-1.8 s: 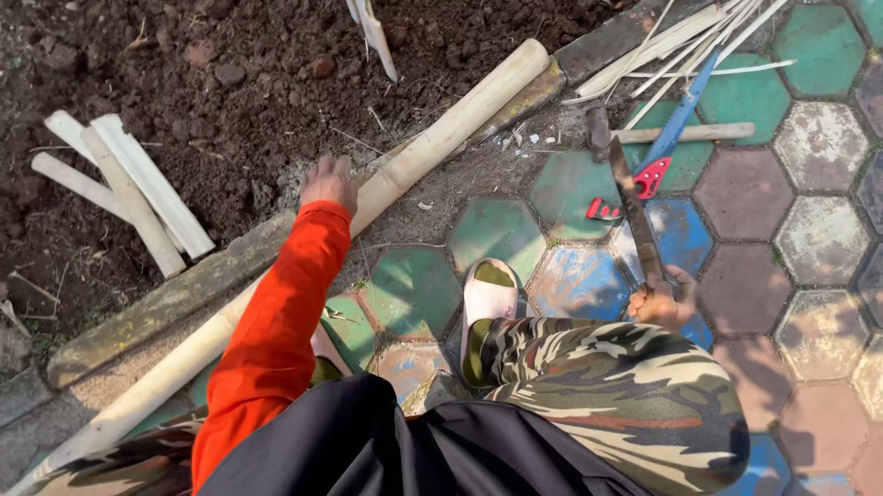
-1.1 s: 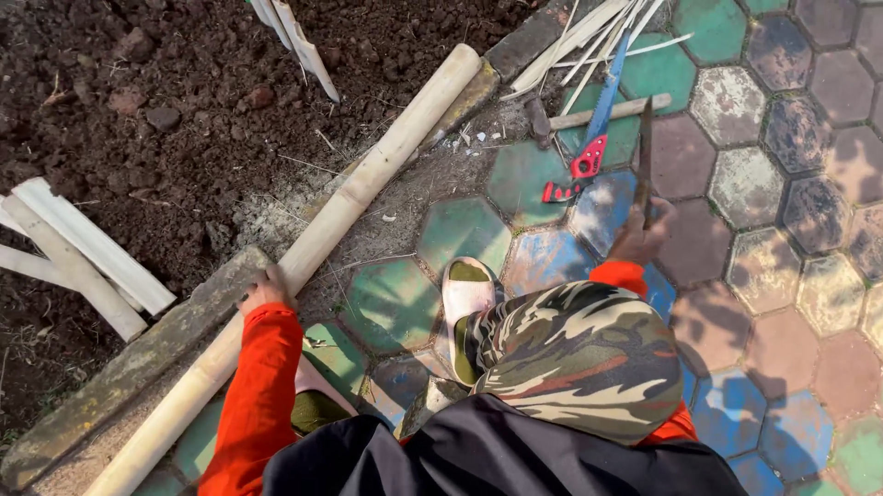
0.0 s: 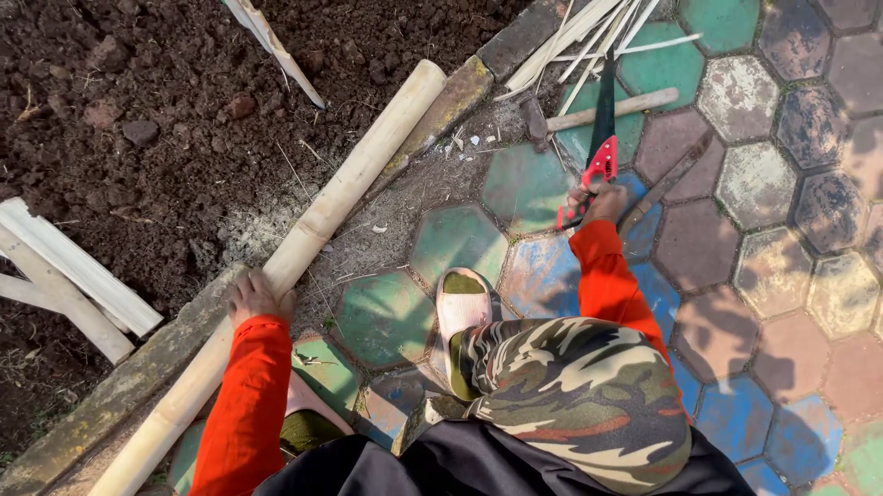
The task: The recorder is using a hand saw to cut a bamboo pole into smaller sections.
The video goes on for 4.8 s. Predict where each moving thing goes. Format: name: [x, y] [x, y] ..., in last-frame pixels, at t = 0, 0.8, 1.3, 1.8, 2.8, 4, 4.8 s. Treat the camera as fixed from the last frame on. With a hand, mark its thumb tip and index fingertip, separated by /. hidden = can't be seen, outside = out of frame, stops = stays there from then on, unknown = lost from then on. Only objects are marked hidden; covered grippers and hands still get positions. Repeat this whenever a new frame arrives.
long bamboo pole: [262, 292] [228, 331] [222, 337] [226, 330] [220, 332] stops
hand saw with red handle: [603, 135] [320, 253] [315, 268] [293, 247] [304, 248] [269, 224] [275, 221]
left hand: [293, 296]/[255, 268] [281, 251]/[241, 243] [262, 254]/[230, 247] [261, 250]/[231, 244] [259, 248]/[224, 240] [259, 247]/[225, 239] [259, 244]/[218, 235]
right hand: [590, 183]/[596, 184] [386, 291]/[390, 276] [391, 305]/[396, 292] [368, 283]/[376, 272] [386, 290]/[392, 282] [344, 265]/[349, 254] [350, 264]/[355, 256]

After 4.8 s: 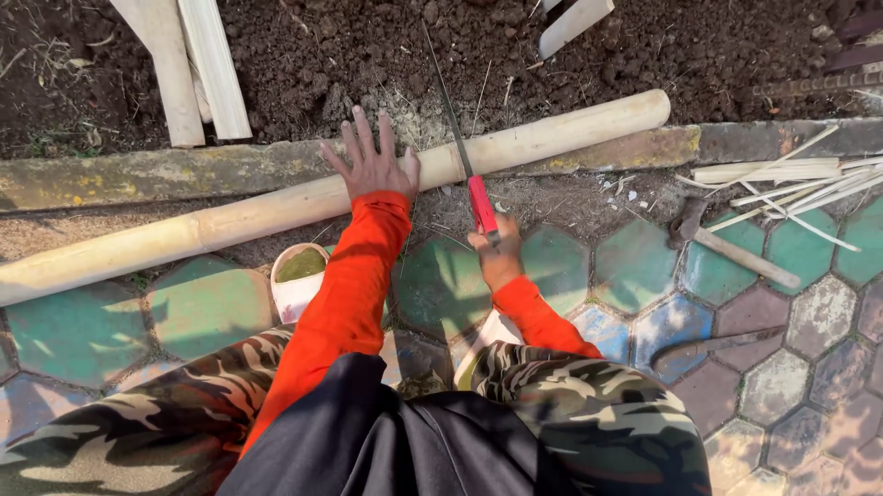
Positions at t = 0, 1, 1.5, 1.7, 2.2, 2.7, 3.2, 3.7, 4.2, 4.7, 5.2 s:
long bamboo pole: [315, 201] [320, 202] [315, 201] [312, 200] [312, 199] [332, 184] [326, 181] [331, 187] [331, 179] [344, 179] [344, 197]
hand saw with red handle: [465, 160] [464, 158] [468, 171] [475, 210] [516, 194] [510, 206] [502, 198] [492, 182] [497, 208] [495, 175] [511, 224]
left hand: [411, 155]/[379, 114] [412, 159]/[383, 122] [410, 153]/[380, 116] [406, 154]/[379, 116] [426, 152]/[384, 131] [434, 149]/[388, 129] [409, 130]/[368, 95] [413, 140]/[376, 104] [410, 134]/[392, 127] [427, 179]/[412, 137] [434, 196]/[426, 151]
right hand: [471, 236]/[482, 232] [470, 232]/[483, 224] [480, 252]/[491, 242] [485, 282]/[492, 277] [545, 248]/[550, 237] [513, 266]/[519, 264] [505, 257]/[509, 255] [491, 242]/[496, 244] [502, 262]/[506, 264] [501, 240]/[509, 242] [513, 286]/[518, 282]

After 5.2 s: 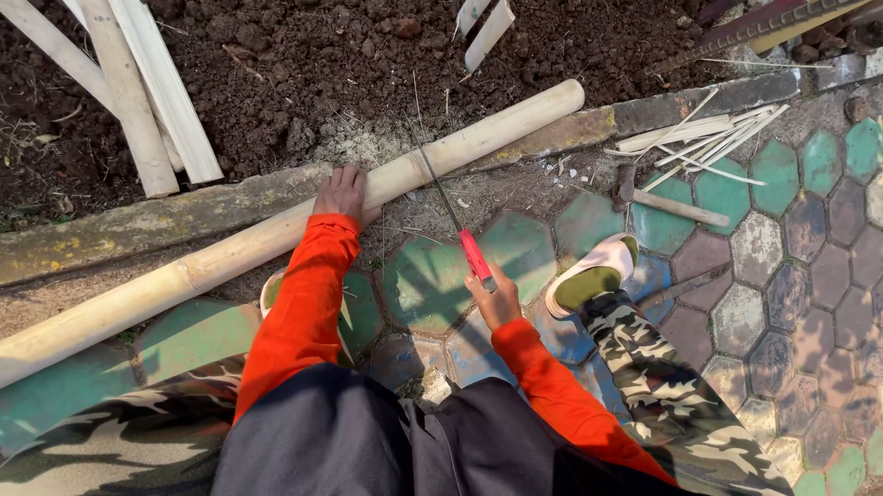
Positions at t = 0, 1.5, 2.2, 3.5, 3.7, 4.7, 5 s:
long bamboo pole: [287, 230] [316, 222] [311, 226] [284, 229] stops
hand saw with red handle: [454, 220] [434, 216] [415, 179] [418, 162] [440, 210] [442, 186] [447, 217]
left hand: [377, 213]/[360, 171] [395, 209]/[361, 184] [389, 219]/[357, 184] [382, 210]/[358, 176] stops
right hand: [469, 278]/[474, 275] [453, 266]/[462, 261] [431, 236]/[443, 235] [437, 218]/[446, 215] [453, 258]/[461, 257] [464, 242]/[469, 241] [462, 268]/[465, 267]

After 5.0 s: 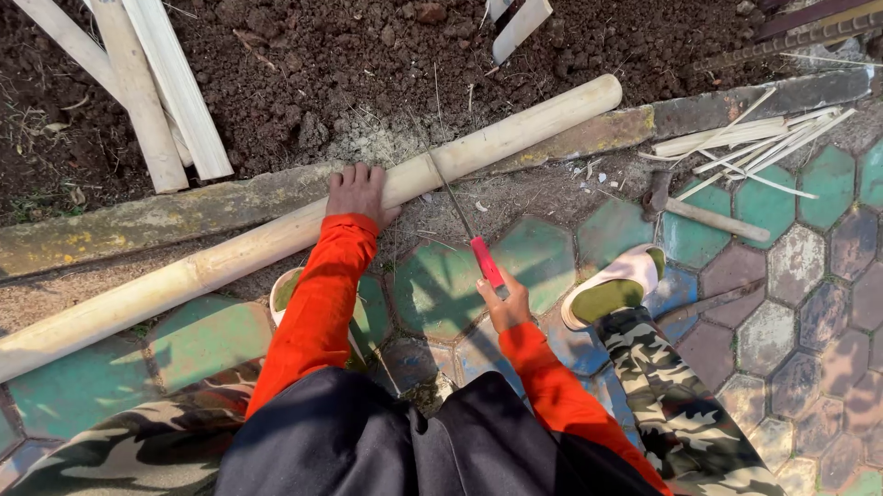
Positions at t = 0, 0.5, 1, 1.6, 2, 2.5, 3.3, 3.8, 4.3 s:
hand saw with red handle: [466, 227] [466, 218] [463, 202] [466, 211] [465, 214] [457, 192] [464, 210] [460, 201] [450, 170]
right hand: [478, 282]/[482, 280] [479, 276]/[480, 276] [475, 263]/[482, 258] [476, 265]/[484, 267] [478, 267]/[485, 268] [469, 251]/[475, 252] [475, 266]/[482, 263] [475, 258]/[481, 256] [462, 231]/[467, 228]

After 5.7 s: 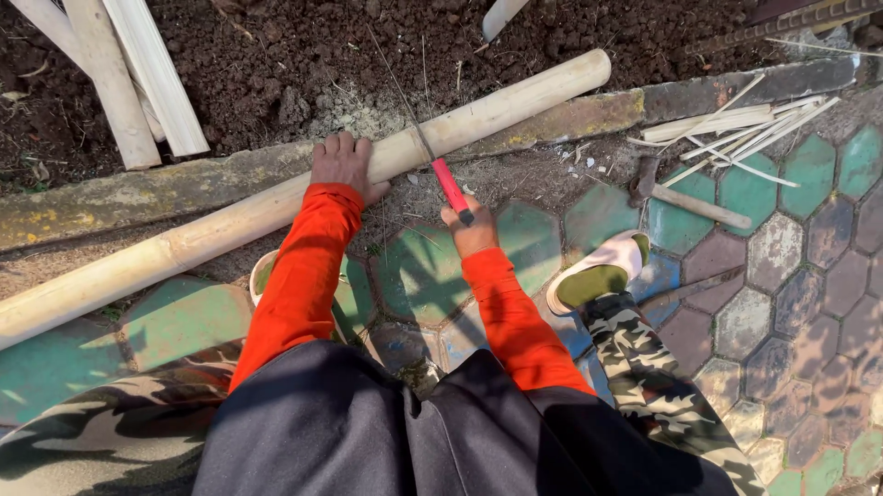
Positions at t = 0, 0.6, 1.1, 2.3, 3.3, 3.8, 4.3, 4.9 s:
long bamboo pole: [281, 204] [279, 204] [278, 232] [287, 237] [283, 233] stops
hand saw with red handle: [429, 150] [459, 205] [455, 240] [463, 248] [432, 179] [438, 181] [439, 177] [456, 221]
left hand: [389, 189]/[363, 154] [381, 183]/[353, 148] [381, 214]/[351, 177] [374, 218]/[352, 192] [377, 206]/[363, 177] [378, 203]/[370, 178] [374, 207]/[365, 190] [373, 211]/[364, 193]
right hand: [451, 216]/[460, 217] [476, 267]/[484, 255] [472, 298]/[484, 301] [479, 313]/[486, 308] [453, 242]/[460, 243] [457, 247]/[465, 244] [457, 242]/[470, 240] [474, 285]/[478, 270]

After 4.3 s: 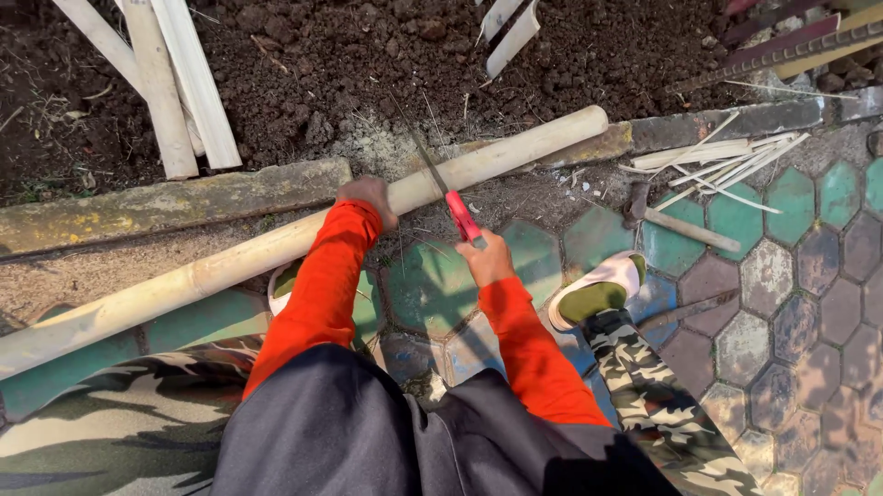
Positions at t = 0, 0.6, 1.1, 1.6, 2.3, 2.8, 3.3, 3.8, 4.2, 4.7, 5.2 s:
hand saw with red handle: [443, 185] [460, 222] [460, 219] [449, 202] [452, 198] [462, 219] [463, 216] [460, 209] [455, 209] [450, 197] [441, 180]
right hand: [460, 245]/[472, 244] [477, 281]/[480, 269] [474, 278]/[481, 273] [465, 260]/[471, 254] [468, 256]/[474, 252] [476, 273]/[479, 265] [478, 280]/[484, 262] [470, 268]/[476, 262] [472, 264]/[476, 255] [465, 255]/[473, 254] [461, 238]/[469, 239]

